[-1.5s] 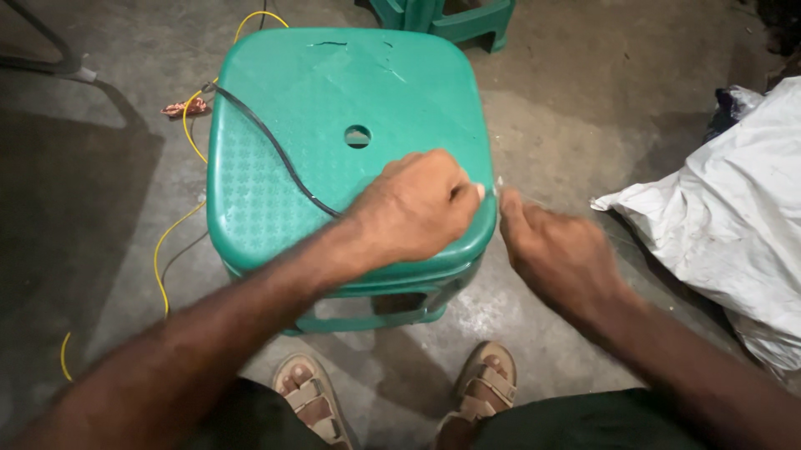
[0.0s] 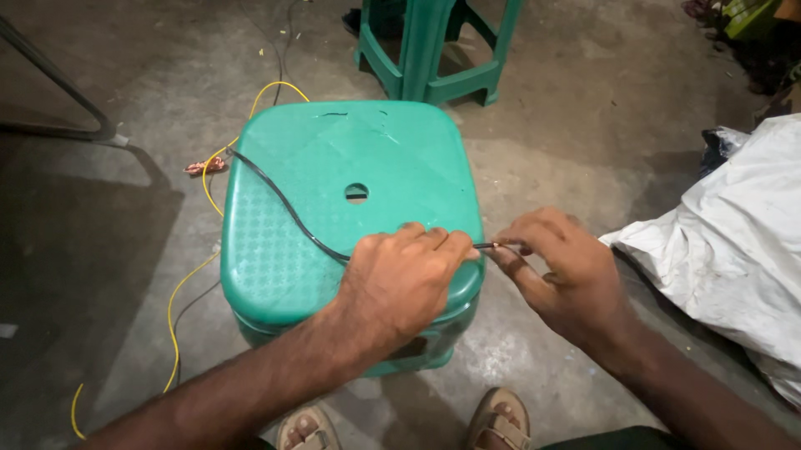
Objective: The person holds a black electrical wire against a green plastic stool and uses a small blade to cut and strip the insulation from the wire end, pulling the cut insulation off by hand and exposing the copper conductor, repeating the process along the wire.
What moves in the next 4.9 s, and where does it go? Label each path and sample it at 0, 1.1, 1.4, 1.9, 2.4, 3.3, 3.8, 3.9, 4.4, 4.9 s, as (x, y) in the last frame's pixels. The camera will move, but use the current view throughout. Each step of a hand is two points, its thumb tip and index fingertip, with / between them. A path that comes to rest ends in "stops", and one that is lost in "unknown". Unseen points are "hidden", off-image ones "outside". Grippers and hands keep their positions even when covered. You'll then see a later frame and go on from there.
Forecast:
black electrical wire: (298, 221) (292, 218) (293, 221) (292, 218) (293, 218) (291, 231) (301, 232) (302, 232) (307, 233) (466, 208)
small green-handled blade: (522, 251) (519, 299) (505, 305) (502, 306) (507, 302) (529, 261) (515, 238) (516, 272) (534, 258) (682, 243)
left hand: (469, 257)/(449, 258) (461, 287)/(441, 271) (459, 297)/(437, 275) (458, 291)/(434, 277) (460, 289)/(438, 277) (459, 281)/(437, 281) (457, 266)/(428, 288) (456, 265)/(432, 293) (470, 291)/(441, 284) (291, 187)/(295, 194)
right hand: (495, 262)/(497, 232) (474, 323)/(509, 270) (466, 325)/(470, 300) (461, 321)/(472, 296) (468, 315)/(478, 292) (494, 285)/(517, 239) (527, 242)/(497, 244) (518, 253)/(493, 250) (506, 255)/(499, 263) (625, 204)/(639, 214)

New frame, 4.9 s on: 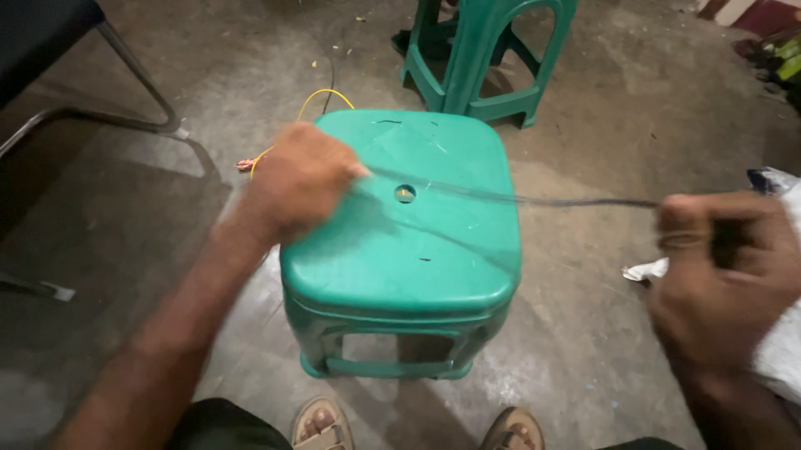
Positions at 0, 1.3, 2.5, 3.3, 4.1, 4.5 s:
black electrical wire: (513, 199) (530, 302) (501, 220) (528, 229) (524, 228) (526, 243)
small green-handled blade: (718, 244) (686, 278) (543, 223) (562, 263) (534, 233) (539, 285)
left hand: (358, 168)/(359, 175) outside (468, 254)/(473, 233) (514, 229)/(489, 242) (511, 238)/(492, 252) (517, 252)/(499, 267)
right hand: (664, 205)/(677, 216) (636, 259)/(653, 255) (553, 235)/(542, 225) (539, 259)/(551, 249) (557, 268)/(546, 238) (548, 295)/(547, 287)

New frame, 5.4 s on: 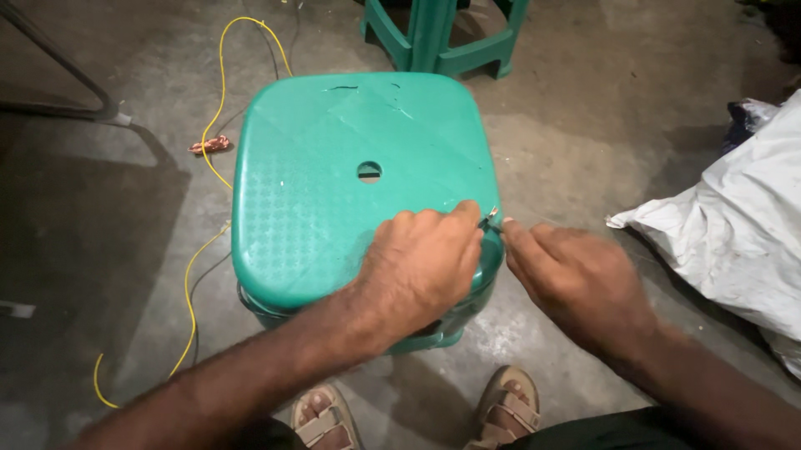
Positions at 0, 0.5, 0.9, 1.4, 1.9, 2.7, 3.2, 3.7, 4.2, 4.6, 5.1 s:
black electrical wire: (487, 220) (489, 215) (489, 218) (508, 242) (469, 203) (491, 222) (489, 218) (495, 227) (505, 236) (505, 243) (455, 159)
small green-handled blade: (498, 229) (494, 225) (496, 226) (514, 238) (567, 216) (517, 231) (496, 222) (502, 225) (532, 227) (578, 239) (553, 243)
left hand: (477, 239)/(461, 234) (478, 240)/(464, 235) (481, 235)/(467, 236) (503, 247)/(481, 266) (455, 221)/(441, 228) (480, 227)/(462, 246) (473, 229)/(442, 249) (483, 233)/(449, 253) (491, 242)/(459, 260) (490, 247)/(468, 265) (455, 173)/(450, 203)
right hand: (510, 260)/(509, 230) (532, 265)/(511, 224) (534, 268)/(521, 225) (544, 271)/(541, 241) (549, 217)/(553, 207) (523, 258)/(527, 229) (533, 264)/(504, 225) (544, 274)/(521, 222) (531, 256)/(530, 228) (559, 241)/(559, 215) (513, 239)/(530, 245)

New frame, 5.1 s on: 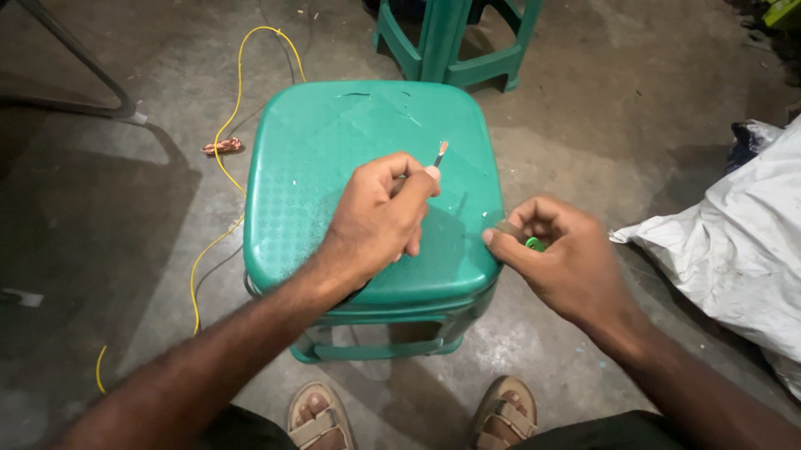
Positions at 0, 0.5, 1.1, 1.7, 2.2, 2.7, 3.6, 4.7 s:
black electrical wire: (438, 160) (442, 162) (485, 228) (491, 216) (475, 217) (500, 220) (512, 212) (497, 211)
small green-handled blade: (528, 241) (530, 246) (530, 226) (538, 243) (543, 256) (566, 261) (541, 258) (546, 234)
left hand: (437, 173)/(433, 200) (441, 175)/(438, 199) (483, 253)/(479, 238) (482, 238)/(485, 235) (451, 236)/(454, 212) (456, 253)/(457, 242) (475, 247)/(466, 245) (478, 246)/(463, 243)
right hand: (492, 237)/(508, 243) (492, 244)/(506, 184) (503, 228)/(494, 216) (515, 197)/(512, 206) (522, 201)/(525, 215) (555, 219)/(525, 231) (522, 233)/(519, 260) (530, 205)/(533, 235)

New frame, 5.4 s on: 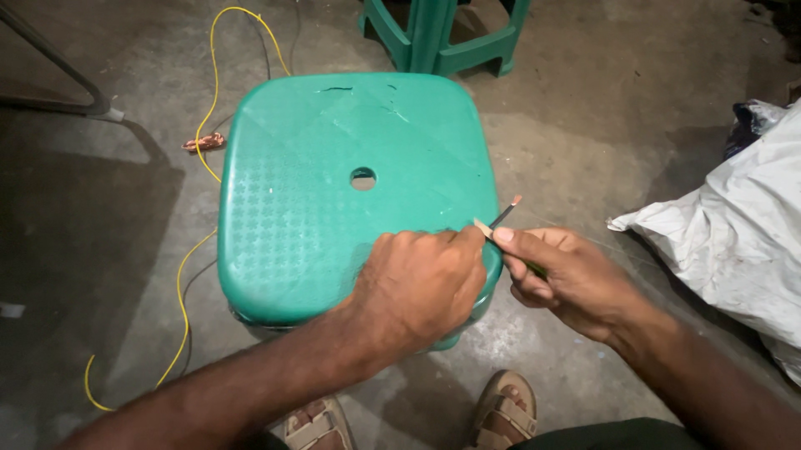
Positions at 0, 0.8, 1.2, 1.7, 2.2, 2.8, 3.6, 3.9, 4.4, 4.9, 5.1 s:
black electrical wire: (501, 216) (498, 219) (505, 218) (501, 217) (501, 221) (505, 220) (509, 231) (513, 234) (528, 338) (503, 256) (512, 251)
small green-handled blade: (516, 252) (530, 210) (508, 235) (500, 236) (504, 232) (500, 234) (506, 242) (512, 245) hidden hidden hidden
left hand: (475, 261)/(463, 254) (474, 257)/(457, 257) (477, 261)/(461, 259) (478, 261)/(462, 255) (478, 264)/(461, 260) (479, 272)/(466, 263) (496, 286)/(480, 282) (497, 292)/(478, 290) (522, 365)/(505, 352) (490, 293)/(473, 290) (490, 279)/(472, 285)
right hand: (514, 228)/(526, 267) (539, 218)/(531, 223) (516, 256)/(519, 240) (512, 259)/(517, 239) (530, 275)/(519, 235) (540, 279)/(520, 236) (547, 288)/(531, 242) (551, 289)/(537, 244) (546, 291)/(541, 275) (567, 255)/(580, 261) (560, 273)/(560, 253)

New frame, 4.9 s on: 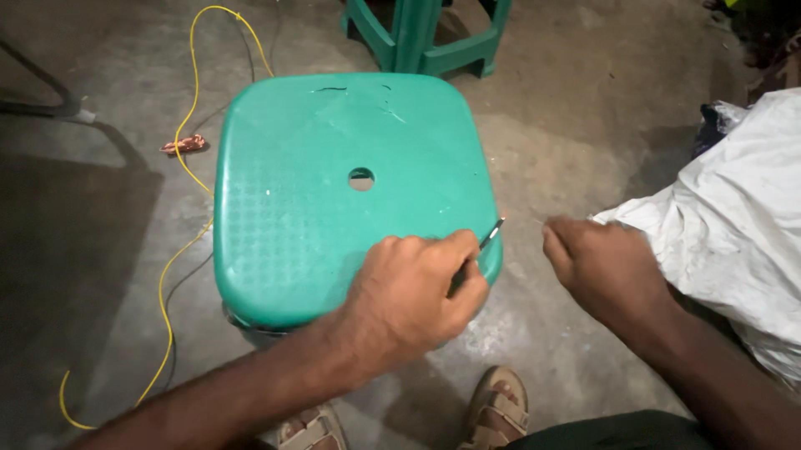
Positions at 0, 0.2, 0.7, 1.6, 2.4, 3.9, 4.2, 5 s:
black electrical wire: (489, 236) (497, 232) (516, 235) (507, 242) (515, 250) (526, 254) (531, 258) (539, 280)
left hand: (478, 271)/(461, 270) (477, 258)/(461, 265) (495, 271)/(482, 273) (486, 257)/(474, 262) (491, 261)/(485, 274) (505, 279)/(465, 294) (511, 282)/(464, 293) (516, 306)/(494, 332)
right hand: (548, 239)/(560, 244) (542, 253)/(541, 234) (550, 284)/(530, 240) (539, 266)/(545, 245) (544, 258)/(550, 245) (566, 289)/(546, 246) (565, 293)/(547, 248) (546, 287)/(552, 287)

